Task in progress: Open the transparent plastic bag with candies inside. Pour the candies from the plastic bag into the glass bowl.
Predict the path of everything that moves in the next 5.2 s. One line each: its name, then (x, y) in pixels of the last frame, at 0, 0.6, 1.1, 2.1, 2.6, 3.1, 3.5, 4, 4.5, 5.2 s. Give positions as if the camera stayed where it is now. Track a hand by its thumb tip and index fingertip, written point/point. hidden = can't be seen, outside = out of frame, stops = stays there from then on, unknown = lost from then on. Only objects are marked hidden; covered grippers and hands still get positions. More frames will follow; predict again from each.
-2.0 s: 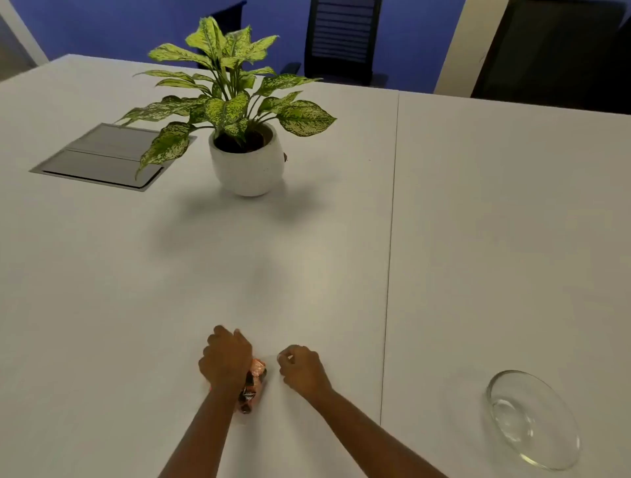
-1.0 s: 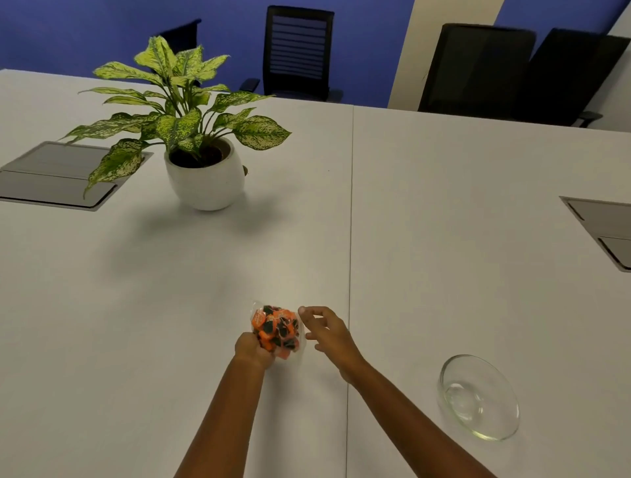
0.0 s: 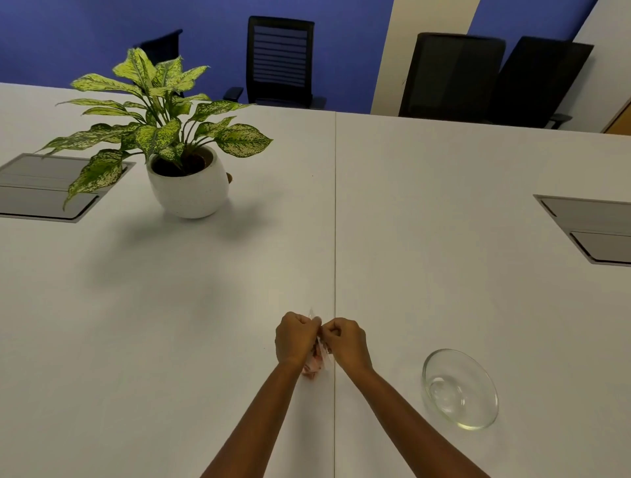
transparent plastic zip bag: (314, 353) (320, 345) (322, 346) (332, 337) (332, 326) (334, 319) (337, 315) (365, 303) (418, 320) (485, 369)
orange and black wrapped candies: (314, 364) (318, 357) (320, 352) (331, 345) (329, 339) (334, 321) (336, 316) (364, 304) (416, 321) (472, 380)
left hand: (318, 319)/(316, 332) (318, 318)/(321, 334) (322, 318)/(323, 327) (327, 307)/(322, 311) (325, 303)/(324, 303) (319, 296)/(320, 299) (316, 298)/(317, 292) (358, 265)/(359, 269) (409, 285)/(409, 289) (421, 337)/(429, 359)
right hand: (326, 326)/(323, 336) (326, 318)/(321, 321) (332, 318)/(327, 324) (335, 307)/(338, 311) (335, 307)/(335, 315) (346, 303)/(348, 311) (369, 304)/(370, 309) (386, 300)/(362, 312) (429, 309)/(410, 307) (514, 348)/(494, 341)

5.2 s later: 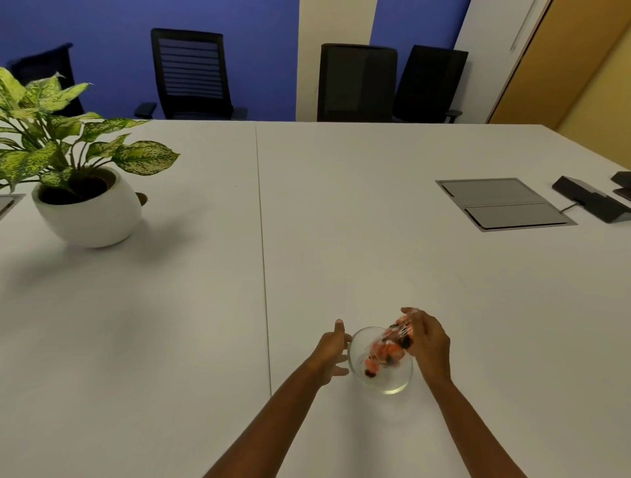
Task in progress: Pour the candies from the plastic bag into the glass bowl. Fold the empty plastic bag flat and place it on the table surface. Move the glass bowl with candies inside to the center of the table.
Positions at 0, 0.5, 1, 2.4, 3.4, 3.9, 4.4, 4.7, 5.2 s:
transparent plastic zip bag: (396, 337) (388, 337) (369, 310) (292, 296) (207, 347) stops
orange and black wrapped candies: (387, 350) (371, 362) stops
left hand: (339, 321)/(352, 340) (336, 324)/(350, 342) (354, 342)/(338, 321) (284, 316)/(284, 316) (192, 363)/(163, 345) (206, 374)/(193, 344) (230, 358)/(207, 337) (284, 345)/(273, 318) (351, 348)/(347, 342)
right hand: (415, 314)/(401, 311) (402, 316)/(396, 301) (411, 290)/(396, 283) (305, 295)/(306, 303) (215, 366)/(225, 335) (223, 372)/(219, 348) (232, 363)/(231, 332) (291, 331)/(288, 314) (369, 349)/(368, 348)

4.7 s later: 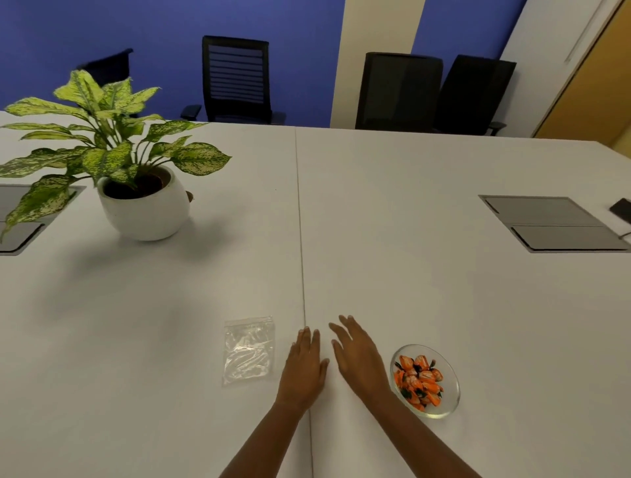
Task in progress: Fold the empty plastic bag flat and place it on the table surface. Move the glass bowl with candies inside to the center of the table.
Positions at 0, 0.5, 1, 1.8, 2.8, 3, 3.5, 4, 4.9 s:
orange and black wrapped candies: (418, 381) (418, 381) (418, 381) (428, 384) (376, 283) (344, 241) (301, 187) (297, 195) (299, 201)
clear glass bowl: (425, 380) (425, 380) (425, 380) (429, 383) (376, 281) (343, 240) (302, 191) (297, 199) (300, 204)
left hand: (326, 354)/(315, 326) (395, 365)/(389, 358) (397, 375)/(391, 365) (392, 358)/(404, 367) (345, 267)/(356, 254) (315, 230)/(326, 219) (275, 183)/(287, 181) (276, 192)/(287, 193) (279, 198)/(288, 199)
right hand: (334, 340)/(332, 323) (414, 368)/(411, 366) (419, 366)/(416, 356) (464, 376)/(439, 369) (398, 270)/(381, 267) (371, 230)/(353, 225) (323, 184)/(311, 182) (316, 193)/(306, 192) (319, 198)/(309, 200)

